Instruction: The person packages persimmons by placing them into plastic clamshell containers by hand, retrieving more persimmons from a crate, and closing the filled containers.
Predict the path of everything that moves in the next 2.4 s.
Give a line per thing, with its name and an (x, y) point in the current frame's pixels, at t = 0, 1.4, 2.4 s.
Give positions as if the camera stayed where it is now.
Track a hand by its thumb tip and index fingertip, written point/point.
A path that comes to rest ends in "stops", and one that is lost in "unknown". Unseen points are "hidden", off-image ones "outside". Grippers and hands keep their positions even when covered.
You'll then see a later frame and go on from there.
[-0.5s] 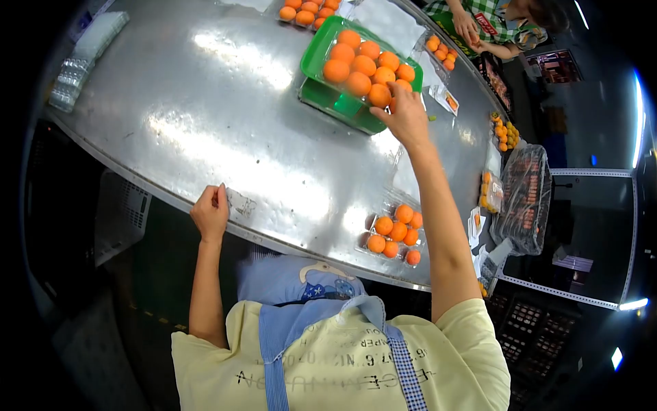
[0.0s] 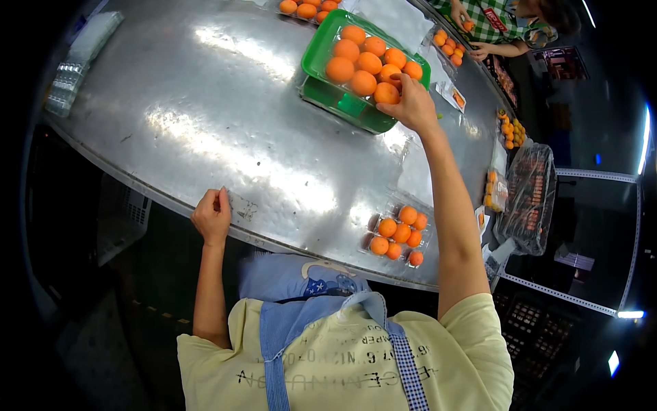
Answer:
orange persimmon: (387, 95) (422, 179) (439, 170)
right hand: (383, 104)/(396, 80) (414, 180)/(428, 171) (373, 101)/(392, 78)

